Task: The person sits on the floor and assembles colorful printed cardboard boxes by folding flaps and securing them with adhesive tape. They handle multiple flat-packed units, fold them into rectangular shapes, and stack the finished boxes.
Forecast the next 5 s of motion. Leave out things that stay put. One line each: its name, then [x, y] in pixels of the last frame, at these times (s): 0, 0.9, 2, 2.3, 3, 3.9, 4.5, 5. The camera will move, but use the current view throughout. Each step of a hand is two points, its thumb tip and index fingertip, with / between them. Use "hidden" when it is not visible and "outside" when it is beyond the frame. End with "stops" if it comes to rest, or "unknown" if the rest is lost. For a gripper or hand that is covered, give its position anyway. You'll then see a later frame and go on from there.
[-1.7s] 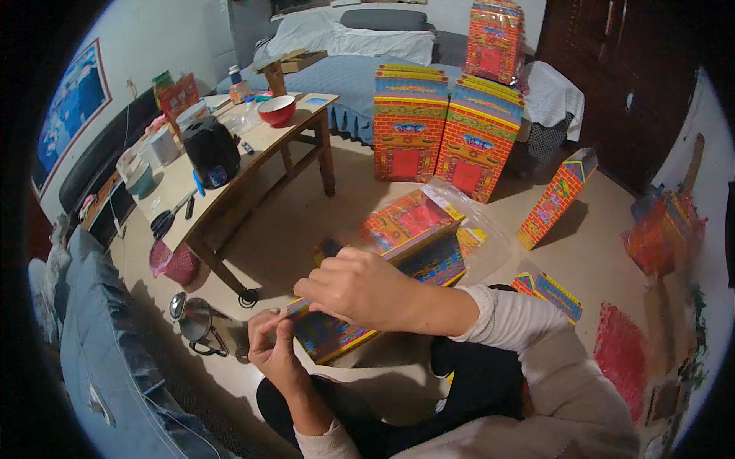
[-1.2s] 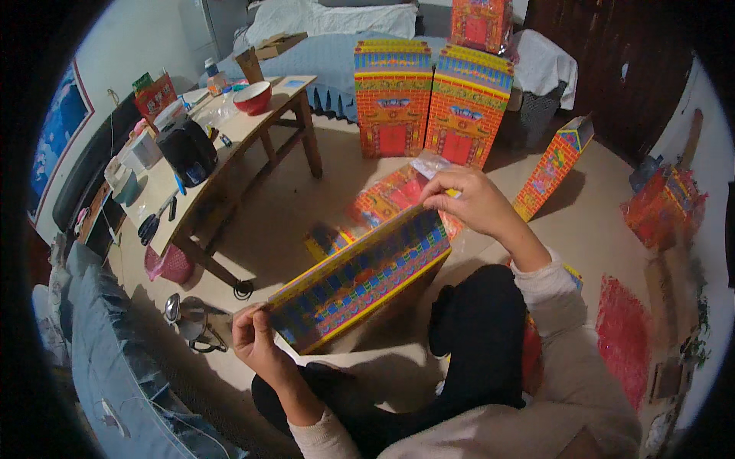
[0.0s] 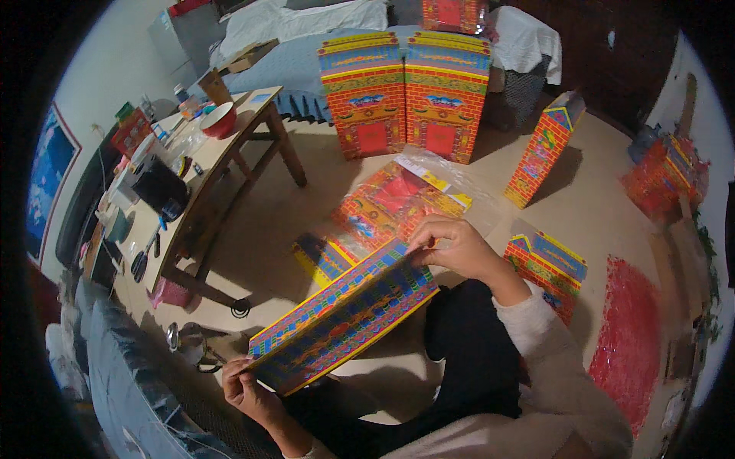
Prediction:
red brick-patterned house-shaped box with silver ingot print: [342, 316] [323, 261] [331, 228] [324, 233] [361, 236] [369, 236] stops
left hand: [246, 370]/[247, 364] [224, 320]/[218, 309] [348, 291]/[330, 278] [337, 291]/[326, 280] [351, 305]/[346, 292] [358, 305]/[351, 295] [329, 335]/[324, 325] [332, 336]/[330, 329]
right hand: [416, 262]/[416, 249] [314, 199]/[340, 205] [354, 229]/[360, 225] [363, 261]/[367, 253] [386, 295]/[393, 283] [407, 241]/[416, 229] [554, 107]/[559, 93] [585, 121]/[591, 111]

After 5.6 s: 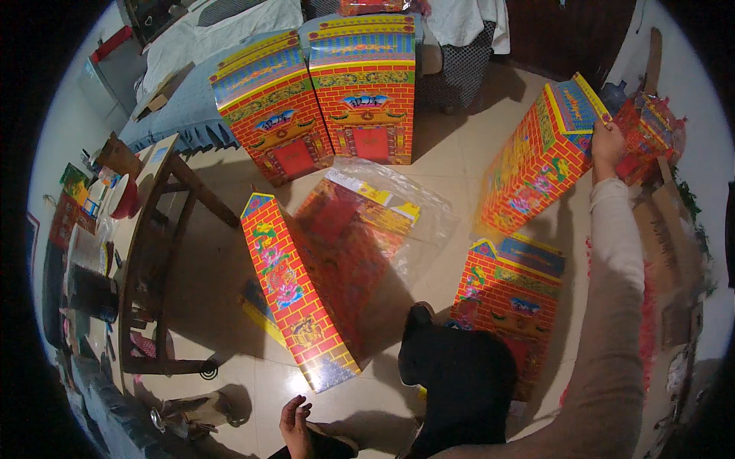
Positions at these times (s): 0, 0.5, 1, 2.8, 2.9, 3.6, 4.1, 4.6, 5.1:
red brick-patterned house-shaped box with silver ingot print: [304, 287] [304, 287] [304, 287] [304, 287] [304, 287] [304, 287] [304, 287] [302, 309] [295, 321]
red brick-patterned house-shaped box with gold ingot print: [540, 158] [572, 174] hidden [293, 371] [295, 370] [288, 343] [280, 329] [280, 327] [274, 328]
left hand: [301, 408]/[300, 399] [292, 413]/[291, 401] [267, 408]/[263, 387] outside outside [293, 453]/[304, 440] [278, 398]/[276, 383] [277, 399]/[278, 387] [335, 414]/[286, 418]
right hand: [595, 119]/[600, 126] [642, 43]/[641, 41] unknown

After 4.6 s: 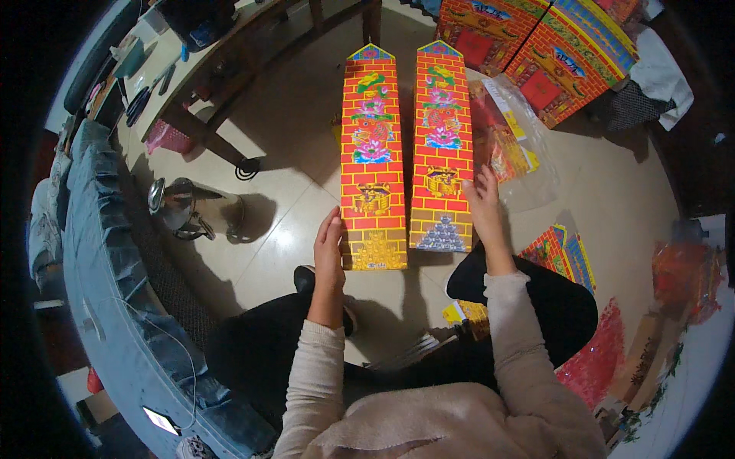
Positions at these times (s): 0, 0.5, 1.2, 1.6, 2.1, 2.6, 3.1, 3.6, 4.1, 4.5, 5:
red brick-patterned house-shaped box with silver ingot print: [442, 147] [434, 236] [289, 380] [441, 147] [465, 119] [457, 132] [456, 142] [455, 145] [452, 150] [453, 154] [452, 160]
left hand: [337, 218]/[339, 209] [390, 270]/[331, 245] [409, 264]/[372, 230] [411, 279]/[390, 251] [358, 220]/[339, 208] [363, 233]/[346, 217] [360, 230]/[343, 216] [361, 233]/[338, 221] [362, 233]/[338, 222] [358, 238]/[336, 225] [366, 242]/[330, 224]
right hand: [466, 184]/[482, 169] [422, 209]/[467, 172] [422, 217]/[459, 179] [415, 231]/[448, 187] [475, 208]/[477, 202] [469, 210]/[452, 219] [457, 218]/[446, 228] [453, 223]/[445, 228] [454, 224]/[445, 231] [452, 225]/[445, 228] [447, 229]/[437, 239]

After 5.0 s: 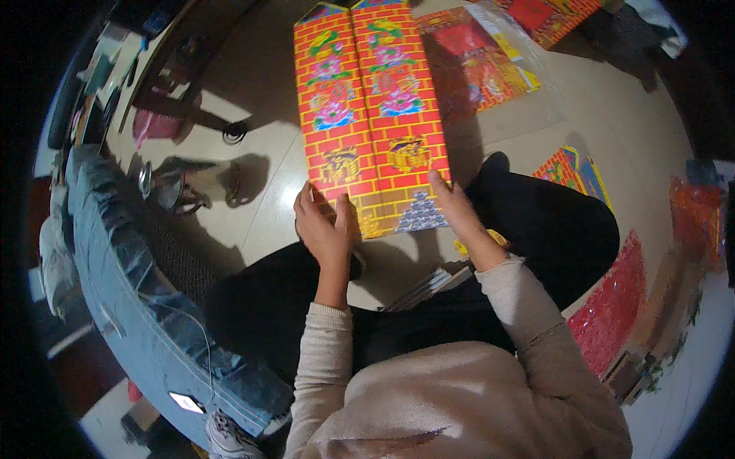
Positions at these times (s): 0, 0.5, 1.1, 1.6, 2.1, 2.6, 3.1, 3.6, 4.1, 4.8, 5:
red brick-patterned house-shaped box with silver ingot print: [402, 112] [398, 116] [390, 119] [365, 117] [387, 116] [389, 116] [385, 120] [380, 125] [389, 122] [395, 130] [396, 128]
red brick-patterned house-shaped box with gold ingot print: [334, 119] [332, 120] [328, 111] [298, 122] [318, 120] [321, 114] [320, 118] [316, 126] [324, 134] [331, 138] [331, 139]
left hand: [344, 198]/[307, 186] [373, 220]/[325, 188] [354, 214]/[316, 186] [336, 225]/[298, 197] [358, 228]/[318, 198] [359, 227]/[320, 197] [357, 229]/[320, 200] [359, 234]/[324, 203] [378, 236]/[338, 206] [395, 230]/[352, 203] [398, 239]/[360, 206]
right hand: [429, 173]/[424, 181] [409, 177]/[430, 177] [569, 235]/[568, 229] [482, 204]/[485, 199] [500, 220]/[501, 219] [506, 224]/[502, 228] [505, 223]/[503, 224] [497, 221]/[496, 220] [552, 179]/[548, 178] [436, 181]/[433, 186] [437, 181]/[434, 187]

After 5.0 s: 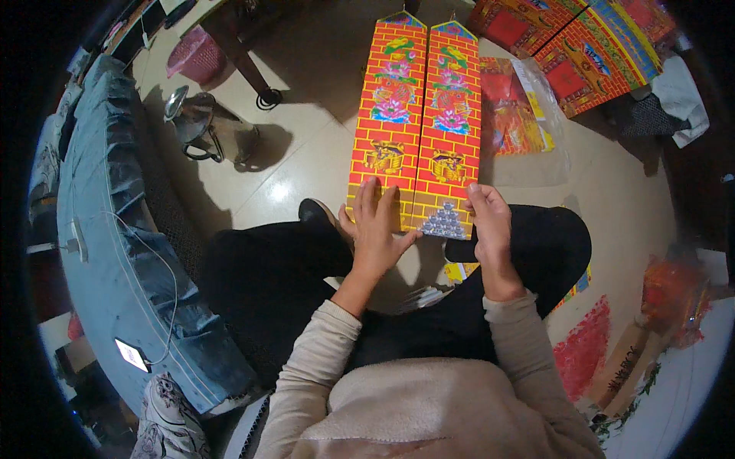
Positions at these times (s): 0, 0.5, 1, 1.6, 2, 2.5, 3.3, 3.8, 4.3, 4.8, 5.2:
red brick-patterned house-shaped box with silver ingot print: [450, 129] [448, 130] [450, 127] [448, 125] [448, 126] [449, 124] [451, 127] [448, 128] [440, 136] [437, 136] [433, 133]
left hand: [417, 234]/[394, 188] [415, 235]/[389, 192] [416, 231]/[392, 194] [415, 230]/[397, 200] [414, 226]/[397, 200] [413, 223]/[396, 199] [417, 231]/[395, 199] [386, 166]/[352, 142] [400, 161]/[362, 144] [411, 164]/[357, 125] [405, 164]/[354, 128]
right hand: [473, 184]/[467, 191] [465, 188]/[459, 196] [444, 190]/[443, 199] [414, 212]/[420, 216] [407, 213]/[415, 213] [407, 216]/[418, 214] [428, 217]/[440, 199] [461, 155]/[484, 142] [454, 161]/[459, 154] [456, 159]/[460, 151] [433, 154]/[461, 154]

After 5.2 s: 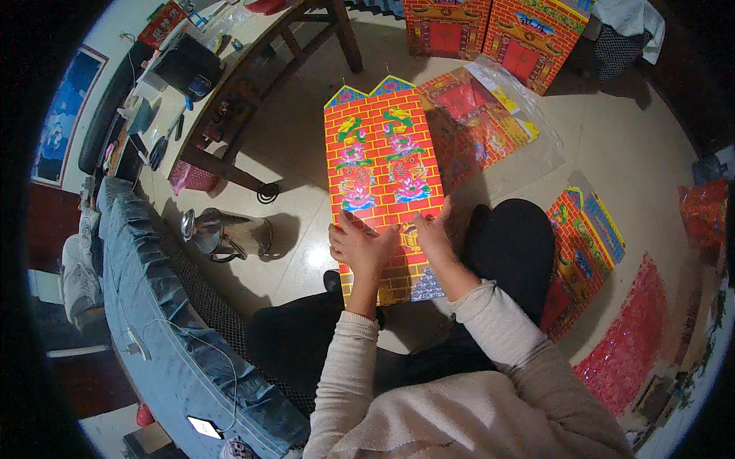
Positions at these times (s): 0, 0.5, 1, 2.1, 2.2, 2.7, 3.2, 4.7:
left hand: [393, 229]/[339, 213] [399, 226]/[344, 209] [391, 229]/[339, 212] [377, 233]/[330, 216] [378, 233]/[330, 216] [375, 237]/[331, 218] [391, 236]/[342, 219] [404, 230]/[350, 215]
right hand: [414, 211]/[444, 197] [413, 216]/[446, 197] [562, 213]/[560, 201] [533, 270]/[533, 269] [529, 271]/[529, 271] [527, 277]/[526, 276] [528, 192]/[526, 190] [395, 202]/[384, 162]

